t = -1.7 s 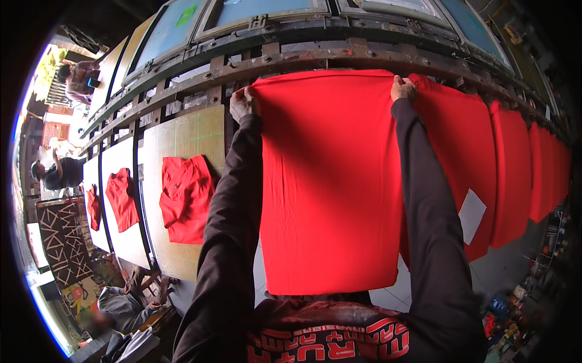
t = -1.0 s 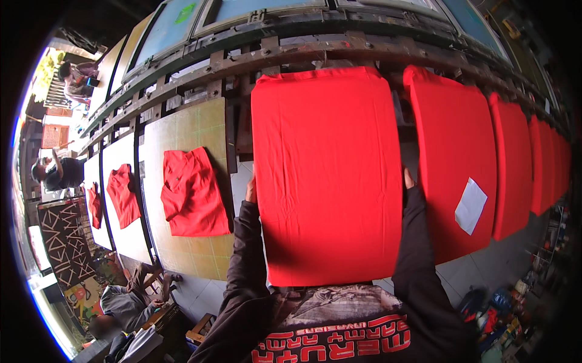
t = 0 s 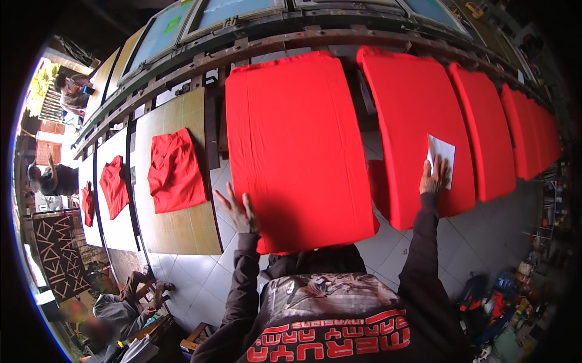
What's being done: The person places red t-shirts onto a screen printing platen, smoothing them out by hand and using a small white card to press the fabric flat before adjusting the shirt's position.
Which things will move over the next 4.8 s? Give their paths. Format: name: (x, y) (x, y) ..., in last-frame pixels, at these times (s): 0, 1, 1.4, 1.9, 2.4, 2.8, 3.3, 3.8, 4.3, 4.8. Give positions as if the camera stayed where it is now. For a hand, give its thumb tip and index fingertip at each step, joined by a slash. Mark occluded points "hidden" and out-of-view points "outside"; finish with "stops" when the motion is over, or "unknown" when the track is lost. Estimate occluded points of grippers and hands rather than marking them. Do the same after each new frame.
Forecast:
small white card: (441, 162) (339, 160) (325, 91) (324, 209) (298, 106) (282, 150) (258, 110) (264, 192) (264, 203) (278, 225)
left hand: (245, 194)/(229, 183) (288, 216)/(270, 199) (288, 214)/(271, 196) (283, 211)/(268, 194) (198, 150)/(185, 137) (190, 138)/(178, 124) unknown
right hand: (428, 162)/(440, 155) (325, 172)/(320, 148) (312, 101)/(310, 78) (308, 225)/(302, 199) (280, 110)/(280, 87) (269, 164)/(269, 139) (246, 122)/(245, 98) (244, 209)/(246, 185) (240, 215)/(248, 190) (263, 228)/(282, 205)

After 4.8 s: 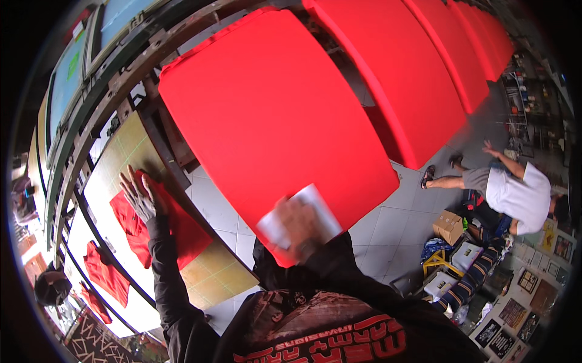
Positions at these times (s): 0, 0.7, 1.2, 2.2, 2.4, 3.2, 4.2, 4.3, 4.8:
small white card: (299, 222) (354, 165) (277, 174) (247, 109) (241, 74) (274, 196) (337, 171) (327, 151) (332, 161)
red t-shirt: (159, 222) (159, 222) (159, 222) (159, 222) (159, 222) (159, 222) (158, 219) (159, 226) outside
right hand: (284, 233)/(292, 199) (325, 164)/(342, 137) (278, 173)/(280, 142) (222, 124)/(229, 85) (218, 87)/(231, 53) (253, 224)/(240, 192) (319, 179)/(313, 152) (321, 157)/(313, 131) outside/(130, 354)

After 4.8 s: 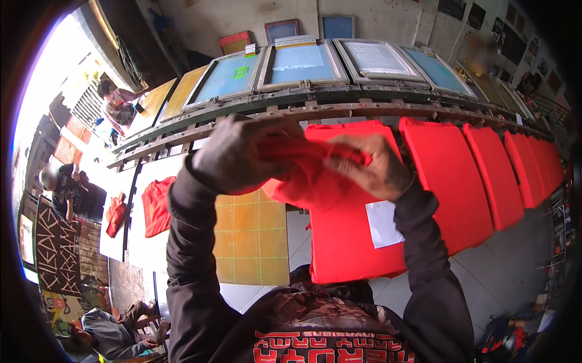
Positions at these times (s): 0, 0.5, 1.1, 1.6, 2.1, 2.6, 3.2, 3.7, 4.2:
red t-shirt: (305, 171) (289, 118) (222, 172) (196, 142) (159, 192) (237, 250) (237, 231) (234, 229) (234, 240)
left hand: (285, 164)/(295, 139) (168, 89)/(167, 64) (97, 121)/(88, 110) (96, 112)/(98, 102) (96, 206)/(100, 197) (175, 301)/(176, 296) (204, 197)/(205, 186) (209, 184)/(209, 180) (203, 232)/(199, 225)
right hand: (330, 172)/(323, 142) (407, 26)/(388, 9) (374, 44)/(361, 12) (298, 20)/(298, 21) (286, 187)/(306, 171) (298, 315)/(304, 310) (291, 187)/(292, 179) (286, 181)/(288, 181) (267, 216)/(272, 214)

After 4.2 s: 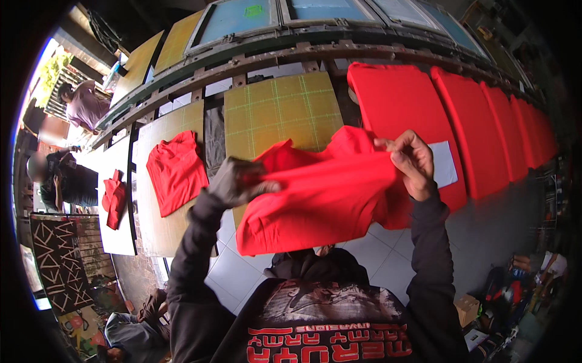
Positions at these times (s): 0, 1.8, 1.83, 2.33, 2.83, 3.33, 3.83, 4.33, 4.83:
red t-shirt: (316, 195) (295, 193) (292, 194) (299, 201) (296, 190) (288, 163) (291, 168) stops
left hand: (277, 192)/(262, 185) (219, 119)/(221, 119) (215, 120)/(218, 120) (224, 144)/(219, 151) (214, 145)/(212, 146) (210, 88)/(210, 96) (224, 88)/(216, 83) (237, 235)/(235, 231) (224, 226)/(224, 228)
right hand: (391, 157)/(394, 155) (361, 91)/(361, 96) (357, 85)/(357, 91) (353, 141)/(357, 145) (355, 101)/(356, 105) (343, 66)/(348, 70) (345, 67)/(346, 66) (366, 214)/(369, 215) (368, 203)/(372, 205)

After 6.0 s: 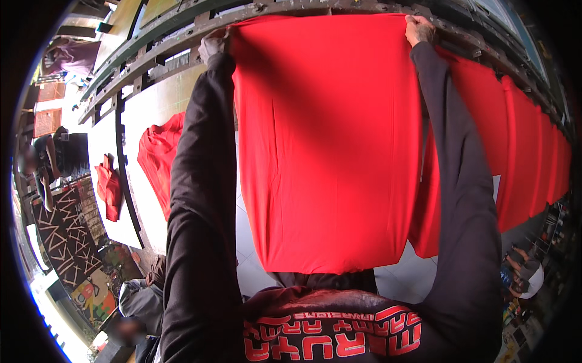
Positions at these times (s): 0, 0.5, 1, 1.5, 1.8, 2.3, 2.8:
left hand: (231, 29)/(222, 33) (231, 56)/(225, 57) (252, 247)/(268, 236) (240, 229)/(246, 215) (239, 229)/(247, 215) (263, 251)/(271, 235) (301, 256)/(300, 252)
right hand: (401, 17)/(405, 21) (417, 48)/(416, 44) (407, 234)/(393, 230) (422, 223)/(409, 209) (421, 220)/(408, 207) (403, 246)/(395, 234) (365, 256)/(365, 249)

